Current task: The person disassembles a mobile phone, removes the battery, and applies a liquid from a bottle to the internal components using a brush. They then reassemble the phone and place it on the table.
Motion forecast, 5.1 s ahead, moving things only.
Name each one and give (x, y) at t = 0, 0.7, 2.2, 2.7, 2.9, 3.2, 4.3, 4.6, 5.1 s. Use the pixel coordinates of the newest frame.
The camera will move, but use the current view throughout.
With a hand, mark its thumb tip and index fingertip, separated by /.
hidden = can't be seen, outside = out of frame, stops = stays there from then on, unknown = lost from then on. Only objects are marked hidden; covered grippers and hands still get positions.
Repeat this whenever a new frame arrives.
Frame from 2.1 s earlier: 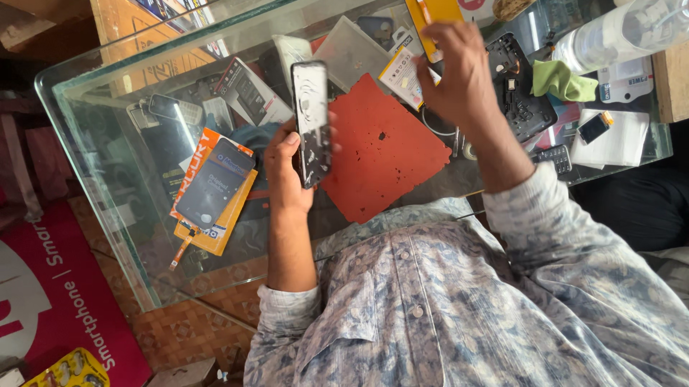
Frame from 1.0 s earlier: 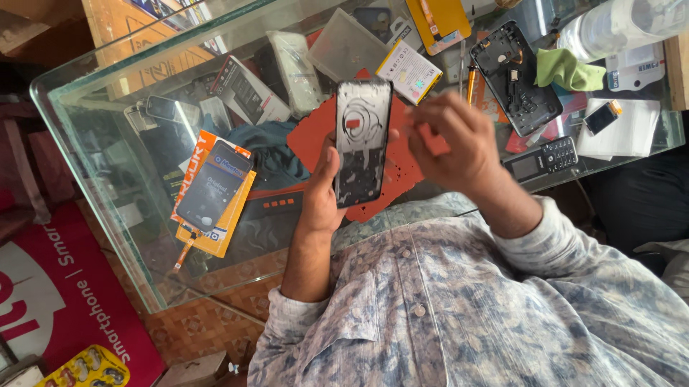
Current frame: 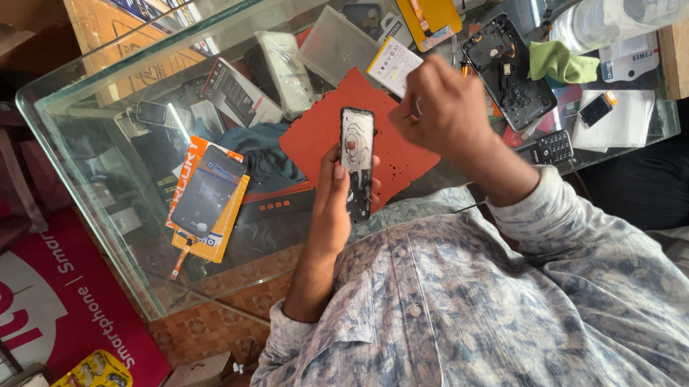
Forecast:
opened smartphone chassis: (357, 163) (376, 171) (375, 171) (334, 131) (350, 140) (359, 150) (356, 150) (347, 152) (347, 157)
left hand: (339, 167)/(353, 144) (357, 173)/(373, 151) (357, 174)/(374, 152) (347, 158)/(327, 127) (356, 165)/(331, 126) (362, 179)/(339, 130) (342, 178)/(305, 137) (317, 171)/(299, 145) (305, 162)/(302, 147)
right hand: (409, 91)/(418, 89) (390, 125)/(392, 113) (389, 120)/(392, 116) (421, 130)/(433, 126) (439, 130)/(448, 128) (425, 146)/(432, 142) (515, 75)/(483, 39) (402, 140)/(404, 104) (394, 159)/(394, 141)

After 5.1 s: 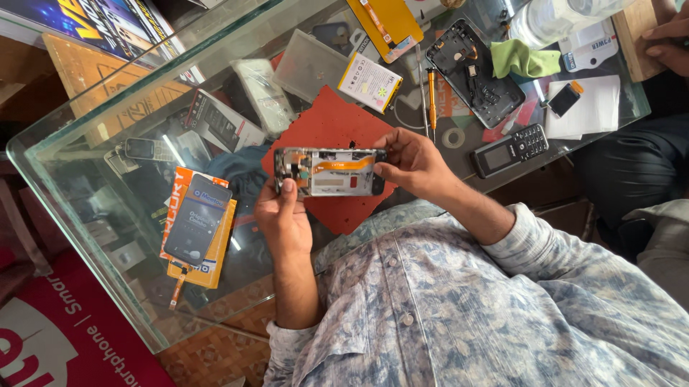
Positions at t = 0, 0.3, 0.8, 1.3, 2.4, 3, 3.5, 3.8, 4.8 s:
opened smartphone chassis: (329, 172) (308, 185) (297, 184) (282, 180) (353, 77) (366, 77) (373, 80) stops
red work mat: (336, 159) (336, 159) (326, 162) (320, 174) (354, 180) stops
black keypad phone: (510, 151) (510, 151) (510, 151) (510, 151) (510, 151) (510, 151) (510, 151) (510, 151) (352, 192)
left hand: (290, 181)/(287, 166) (278, 170)/(272, 154) (278, 158)/(261, 141) (263, 150)/(247, 136) (319, 62)/(306, 60) (328, 59)/(307, 59) (293, 159)/(297, 148) (283, 173)/(291, 166) (364, 197)/(326, 152)
right hand: (377, 168)/(375, 151) (379, 170)/(389, 156) (374, 179)/(381, 137) (362, 186)/(377, 156) (411, 183)/(421, 164) outside (500, 124)/(506, 86) (509, 153)/(507, 114) (404, 216)/(367, 184)

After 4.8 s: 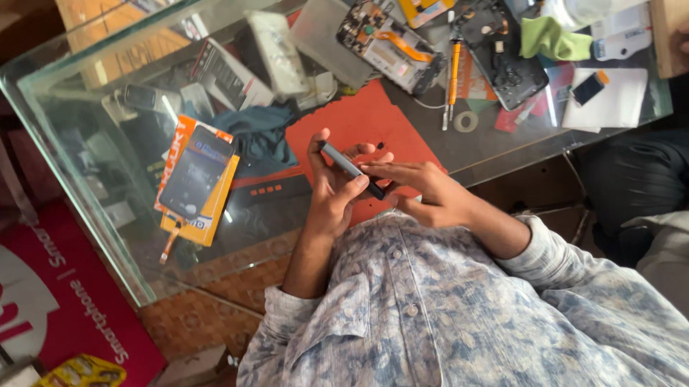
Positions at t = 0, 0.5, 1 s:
right hand: (403, 200)/(368, 164) (394, 197)/(365, 163) (387, 205)/(360, 177)

